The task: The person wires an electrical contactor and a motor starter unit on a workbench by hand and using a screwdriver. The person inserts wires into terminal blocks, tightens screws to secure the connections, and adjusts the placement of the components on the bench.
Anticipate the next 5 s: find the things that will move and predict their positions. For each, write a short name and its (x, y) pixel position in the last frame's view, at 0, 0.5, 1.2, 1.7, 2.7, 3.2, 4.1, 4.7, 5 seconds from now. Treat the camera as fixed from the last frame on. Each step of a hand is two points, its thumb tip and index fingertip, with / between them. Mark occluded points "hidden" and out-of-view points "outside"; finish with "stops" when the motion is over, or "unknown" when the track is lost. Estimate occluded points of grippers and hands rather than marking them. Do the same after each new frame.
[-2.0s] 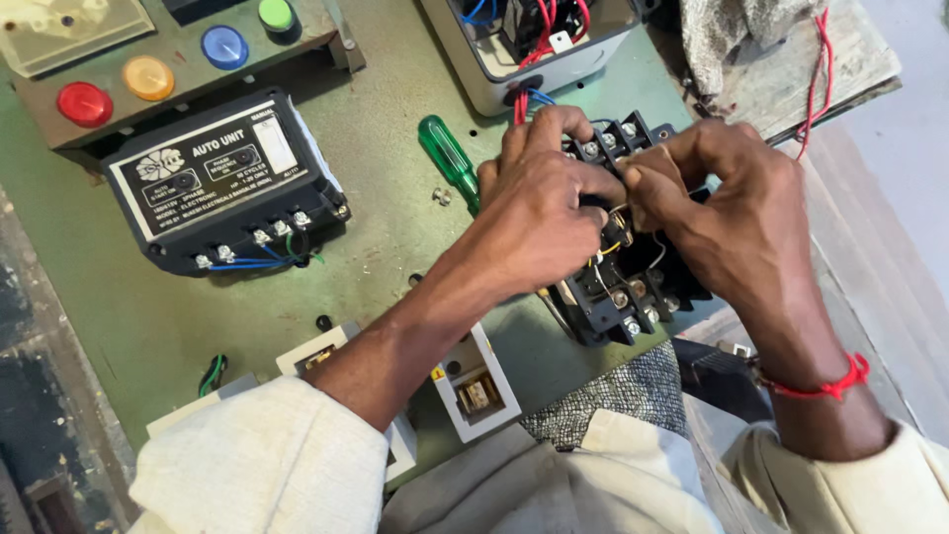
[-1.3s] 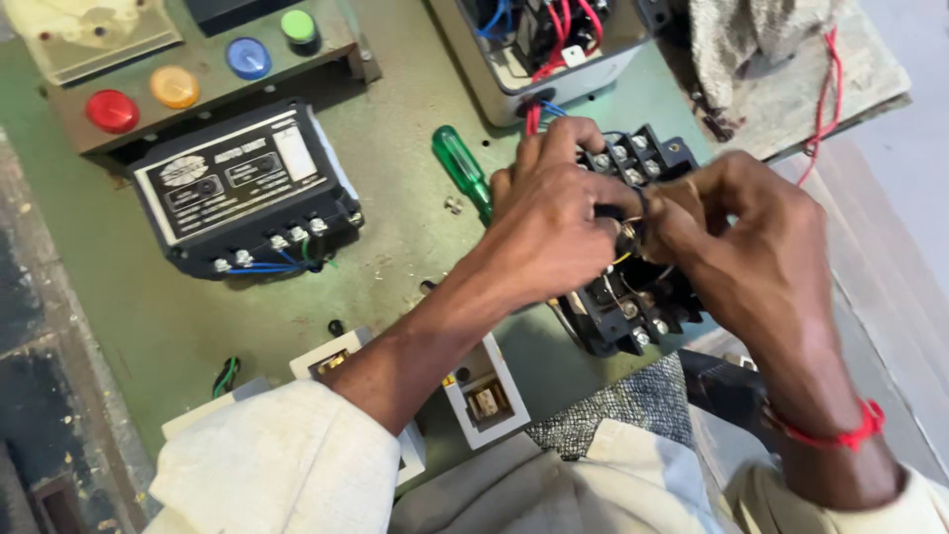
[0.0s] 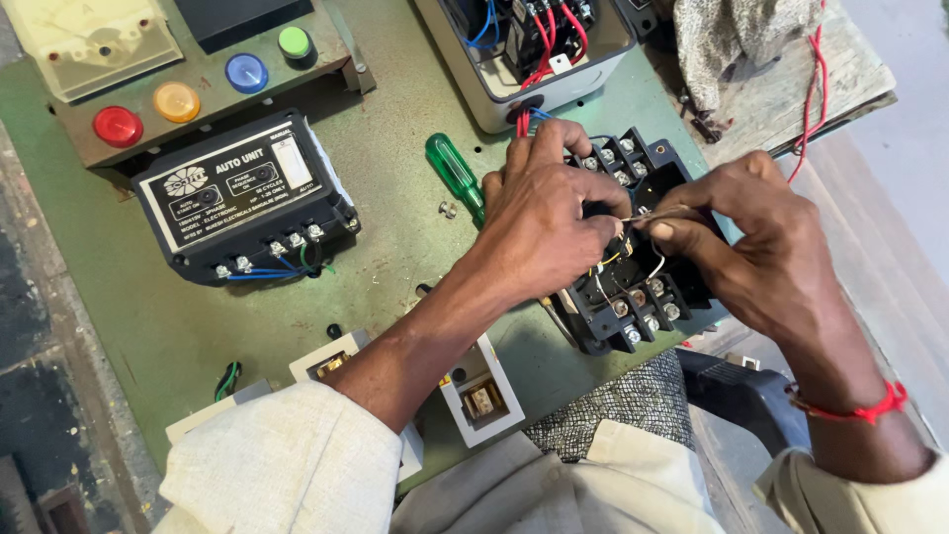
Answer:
small brown sandpaper piece: (663, 217) (648, 213) (658, 209) (665, 197) (639, 220) (662, 201) (658, 194) (649, 202) (650, 201)
right hand: (654, 234)/(660, 216) (635, 226)/(645, 208) (649, 223)/(659, 208) (655, 208)/(666, 198) (642, 225)/(647, 217) (649, 199)/(655, 184) (645, 198)/(648, 186) stops

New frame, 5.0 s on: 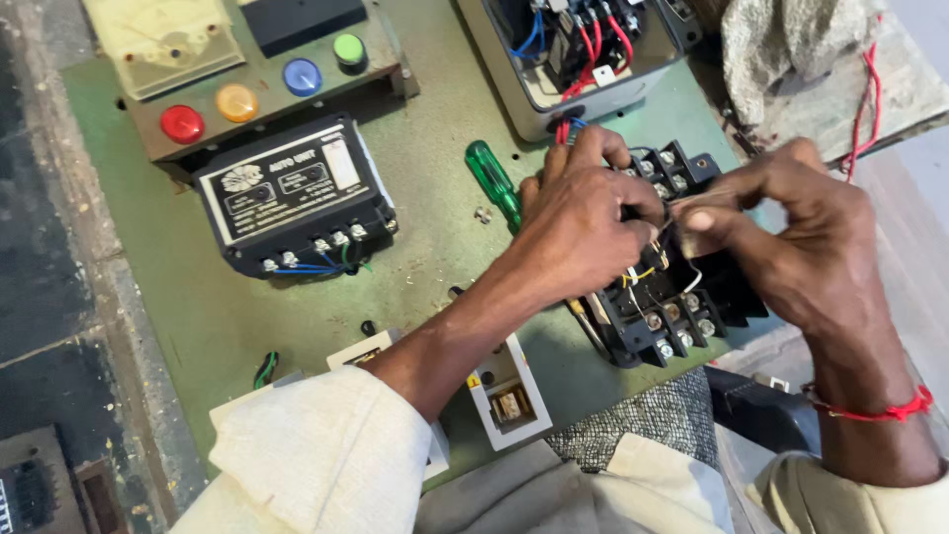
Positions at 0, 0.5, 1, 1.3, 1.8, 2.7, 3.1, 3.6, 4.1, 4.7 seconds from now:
small brown sandpaper piece: (694, 214) (690, 212) (713, 213) (714, 184) (684, 211) (672, 213) (662, 234) (669, 234) (673, 235) (670, 251)
right hand: (683, 206)/(691, 205) (689, 208)/(693, 205) (736, 207)/(711, 183) (719, 201)/(706, 192) (691, 220)/(682, 224) (679, 217)/(668, 215) (674, 237)/(669, 230) (696, 236)/(679, 228) (712, 243)/(676, 220) (712, 259)/(681, 247)

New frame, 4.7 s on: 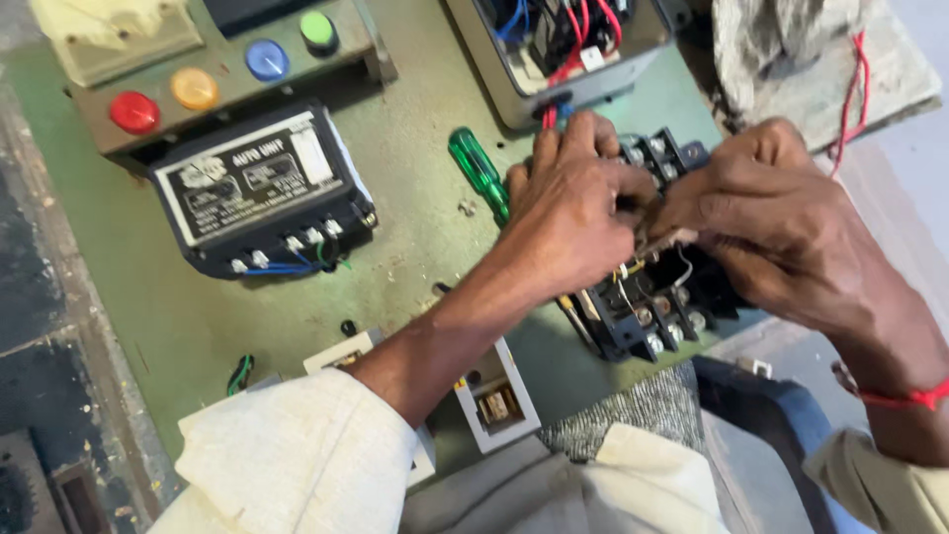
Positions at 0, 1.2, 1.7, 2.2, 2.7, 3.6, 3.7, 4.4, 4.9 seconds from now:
small brown sandpaper piece: (664, 237) (671, 207) (667, 202) (665, 199) (659, 200) (662, 200) (661, 210) (662, 200) (664, 190)
left hand: (644, 235)/(651, 216) (634, 229)/(640, 219) (630, 228)/(636, 218) (622, 231)/(628, 230) (613, 233)/(622, 233) (620, 234)/(623, 233) (626, 233)/(630, 229) (624, 227)/(626, 229) (624, 224)/(631, 225)
right hand: (708, 246)/(676, 233) (681, 210)/(674, 195) (683, 203)/(671, 189) (683, 195)/(674, 186) (679, 195)/(675, 188) (681, 197)/(684, 188) (674, 202)/(674, 193) (683, 193)/(684, 181) (681, 180)/(683, 171)

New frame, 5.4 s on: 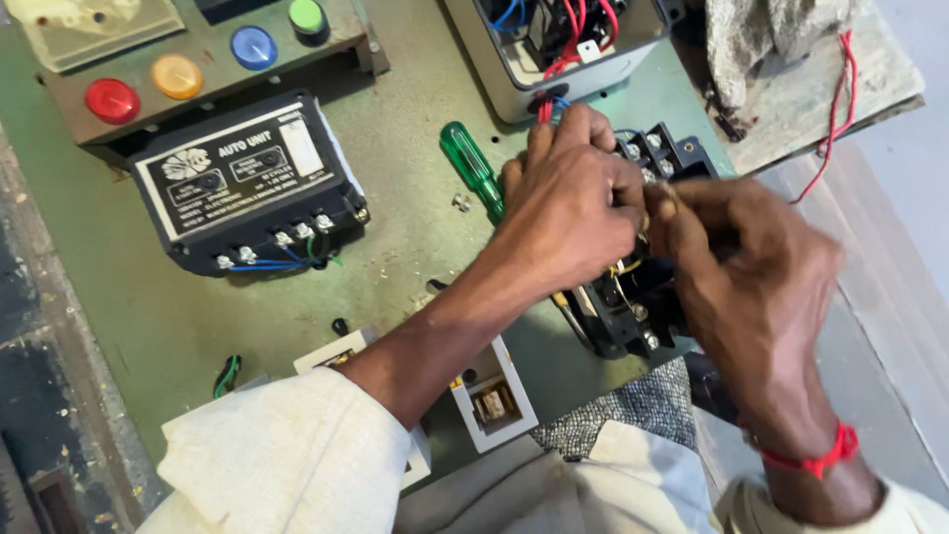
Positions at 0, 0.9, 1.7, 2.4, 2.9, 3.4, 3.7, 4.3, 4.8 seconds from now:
small brown sandpaper piece: (660, 206) (743, 183) (683, 224) (683, 210) (678, 207) (671, 206) (681, 206) (678, 206) (692, 202)
left hand: (623, 227)/(630, 225) (633, 226)/(640, 224) (635, 228)/(652, 217) (641, 226)/(649, 216) (644, 222)/(652, 217) (638, 219)/(643, 217) (642, 220)/(652, 214) stops
right hand: (675, 204)/(677, 188) (790, 167)/(805, 159) (706, 229)/(699, 219) (701, 207)/(703, 207) (675, 213)/(691, 206) (668, 215)/(686, 204) (679, 210)/(693, 203) (672, 210)/(692, 207) (697, 204)/(705, 195)

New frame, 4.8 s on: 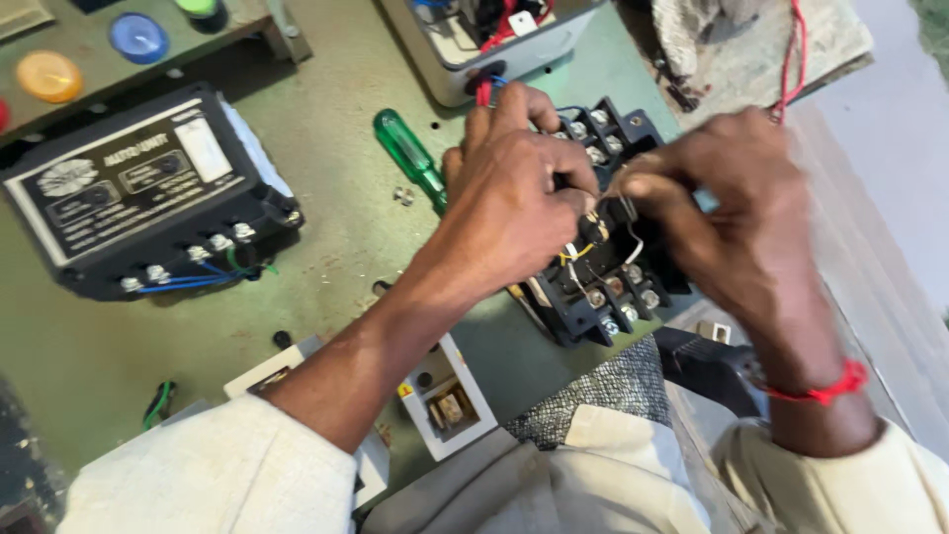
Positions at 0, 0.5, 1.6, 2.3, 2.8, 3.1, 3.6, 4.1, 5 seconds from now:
small brown sandpaper piece: (624, 181) (622, 187) (609, 189) (600, 195) (655, 189) (610, 180) (619, 175) (600, 177) (719, 72)
thin white-sleeved wire: (571, 252) (572, 251) (566, 248) (567, 250) (566, 249) (565, 247) (567, 247) (564, 250) (559, 224)
left hand: (582, 208)/(587, 200) (579, 206)/(589, 199) (582, 207)/(589, 195) (572, 206)/(582, 200) (574, 208)/(582, 205) (576, 209)/(578, 197) (578, 207)/(585, 195) (564, 209)/(577, 196) (599, 221)/(574, 206)
right hand: (629, 182)/(636, 172) (638, 194)/(644, 188) (627, 193)/(631, 198) (617, 210)/(621, 205) (649, 177)/(648, 181) (609, 185)/(637, 178) (618, 186)/(641, 184) (602, 188)/(629, 185) (731, 48)/(732, 60)

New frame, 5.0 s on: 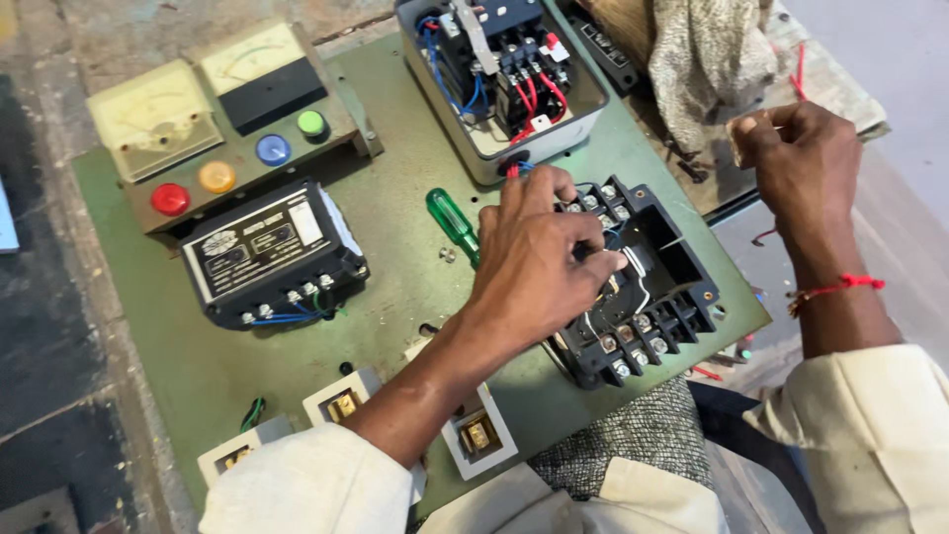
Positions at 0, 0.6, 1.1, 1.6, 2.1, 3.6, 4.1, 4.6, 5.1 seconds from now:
small brown sandpaper piece: (738, 141) (720, 152) stops
small metal terminal screw: (448, 255) (448, 255) (448, 255) (448, 255) (448, 255) hidden (501, 231) (560, 244) (560, 245)
thin white-sleeved wire: (582, 276) (579, 259) (550, 275) (559, 284) (562, 286) (554, 293) stops
left hand: (617, 271)/(595, 259) (552, 260)/(575, 237) (532, 259)/(549, 232) (554, 235)/(547, 206) (554, 238)/(557, 202) (420, 253)/(417, 245) (503, 242)/(503, 235) (554, 252)/(564, 237) (549, 238)/(565, 231)
right hand: (746, 121)/(751, 131) (627, 241)/(618, 216) (587, 261)/(588, 242) (571, 262)/(575, 244) (569, 259)/(576, 250) (560, 259)/(575, 252) (585, 248)/(590, 234) (573, 258)/(569, 235) (573, 253)/(578, 233)

